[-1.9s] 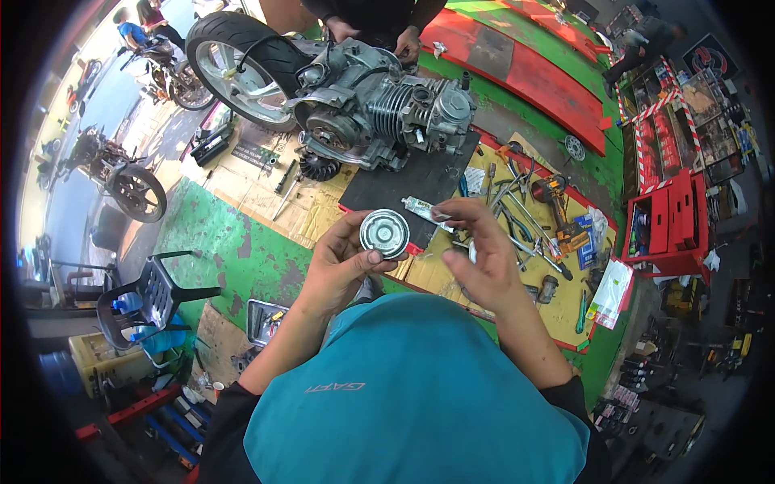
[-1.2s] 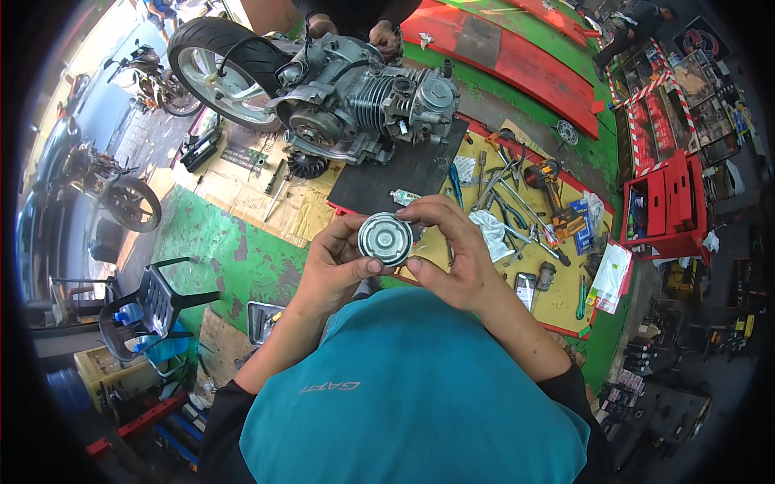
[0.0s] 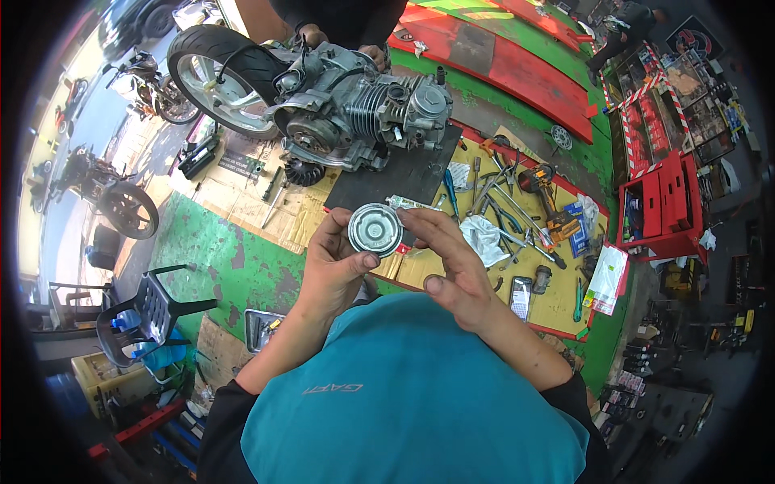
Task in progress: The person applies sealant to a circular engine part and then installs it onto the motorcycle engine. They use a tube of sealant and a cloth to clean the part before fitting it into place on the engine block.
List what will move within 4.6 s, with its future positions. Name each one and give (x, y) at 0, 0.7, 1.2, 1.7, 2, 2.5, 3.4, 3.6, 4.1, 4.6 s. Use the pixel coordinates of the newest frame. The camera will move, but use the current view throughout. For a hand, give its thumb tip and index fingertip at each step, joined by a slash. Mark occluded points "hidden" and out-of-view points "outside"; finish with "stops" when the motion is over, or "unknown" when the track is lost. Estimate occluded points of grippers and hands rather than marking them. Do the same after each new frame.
round silver metal engine cap: (375, 230) (365, 222) (379, 221) (373, 217) (369, 213) (367, 214) (343, 223) (368, 238) (447, 217) (480, 212)
left hand: (376, 260)/(358, 221) (377, 251)/(345, 213) (373, 239)/(362, 198) (378, 237)/(360, 195) (377, 234)/(354, 188) (377, 240)/(349, 191) (337, 246)/(328, 197) (366, 258)/(341, 198) (444, 233)/(423, 184) (481, 229)/(451, 177)
right hand: (423, 289)/(406, 217) (398, 316)/(398, 238) (425, 279)/(411, 216) (396, 296)/(401, 220) (394, 307)/(392, 234) (398, 301)/(389, 233) (487, 251)/(494, 239) (473, 260)/(481, 248) (490, 232)/(484, 226) (476, 243)/(492, 222)

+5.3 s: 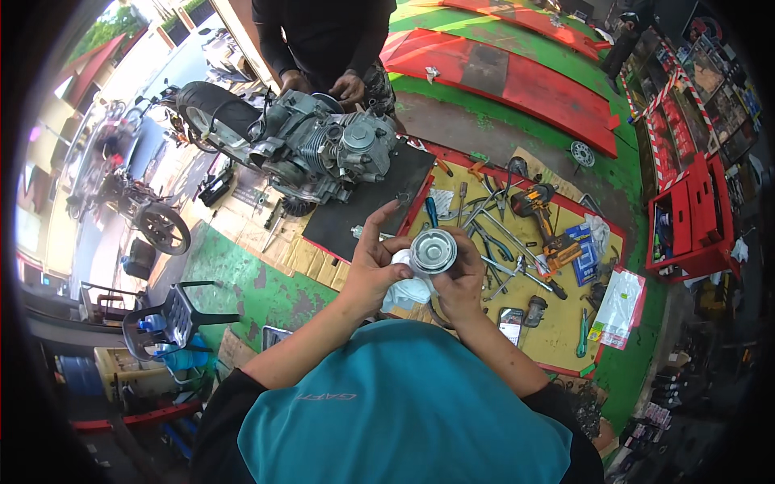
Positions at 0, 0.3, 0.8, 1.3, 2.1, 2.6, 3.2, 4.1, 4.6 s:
round silver metal engine cap: (434, 250) (425, 203) (392, 178) (383, 175) (380, 172) (378, 175) (373, 174) (369, 177) hidden
white cloth rag: (408, 284) (351, 285) (296, 276) (305, 250) (327, 244) stops
left hand: (415, 272)/(394, 206) (351, 279)/(344, 255) (290, 258)/(281, 253) (300, 234)/(298, 222) (320, 234)/(319, 224) (319, 239)/(319, 232) (319, 236)/(318, 229) (324, 232)/(323, 224) (324, 231)/(320, 228)
right hand: (427, 270)/(439, 237) (421, 218)/(427, 202) (381, 186)/(385, 172) (378, 184)/(379, 170) (377, 181)/(376, 173) (372, 188)/(375, 169) (379, 168)/(361, 183) (378, 173)/(361, 179) (390, 169)/(370, 179)

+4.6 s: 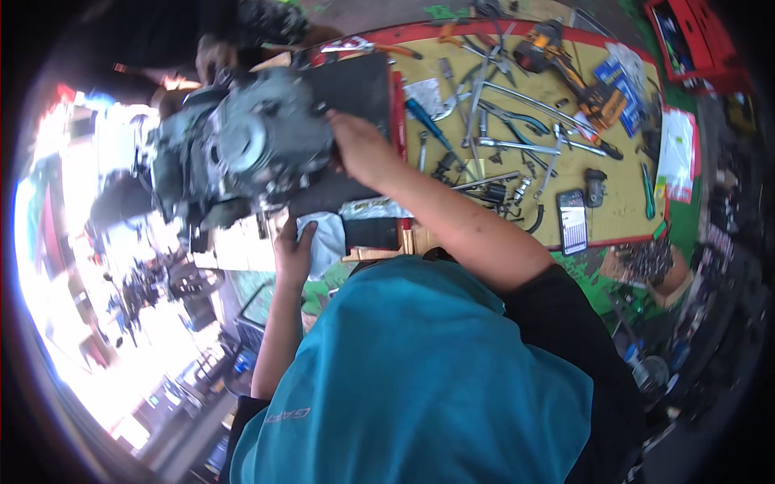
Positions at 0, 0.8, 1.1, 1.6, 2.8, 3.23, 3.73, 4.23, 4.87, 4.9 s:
white cloth rag: (323, 243) (332, 261) (330, 236) (329, 251) hidden hidden hidden (328, 250) stops
left hand: (312, 223)/(307, 219) (307, 263)/(310, 261) (307, 238)/(307, 239) (311, 248)/(296, 246) (305, 265)/(299, 257) (306, 264)/(291, 260) (313, 254)/(300, 243) (320, 248)/(310, 248) (307, 249)/(305, 243) (308, 249)/(305, 244)
right hand: (334, 114)/(319, 138) (359, 104)/(347, 125) (362, 104)/(345, 125) (345, 120)/(330, 137) (317, 139)/(322, 172) (321, 140)/(337, 169) (420, 123)/(415, 156) (559, 220)/(552, 218) (546, 248)/(550, 256) (548, 249)/(552, 256)

